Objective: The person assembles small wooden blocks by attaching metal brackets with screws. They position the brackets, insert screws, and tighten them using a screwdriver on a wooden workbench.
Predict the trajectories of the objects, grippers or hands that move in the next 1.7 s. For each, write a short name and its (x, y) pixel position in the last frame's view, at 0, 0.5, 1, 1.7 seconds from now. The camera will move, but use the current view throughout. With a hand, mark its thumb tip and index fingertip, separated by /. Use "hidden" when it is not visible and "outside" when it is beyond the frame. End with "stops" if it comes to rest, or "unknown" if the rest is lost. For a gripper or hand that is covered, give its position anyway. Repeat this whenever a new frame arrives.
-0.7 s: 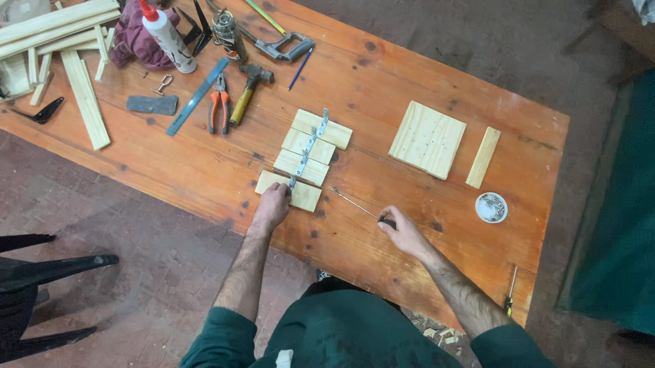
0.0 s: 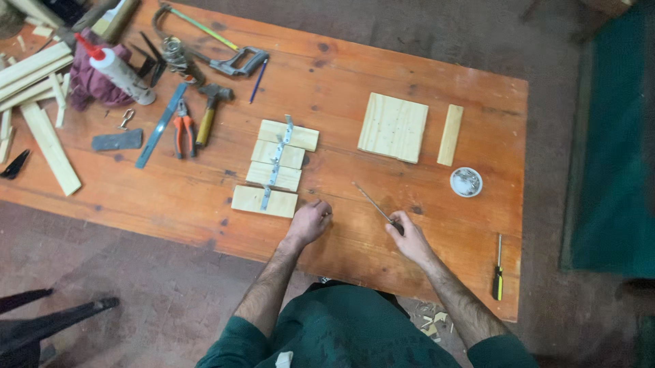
screwdriver with black and green handle: (383, 212) (441, 233) (448, 246) (448, 246)
square wooden board: (393, 128) (393, 128) (396, 129) (380, 165)
left hand: (330, 217)/(330, 212) (357, 184)/(355, 179) (365, 146)/(354, 137) (347, 190)/(342, 181)
right hand: (386, 228)/(389, 217) (440, 243)/(447, 239) (419, 170)/(429, 161) (399, 202)/(407, 189)

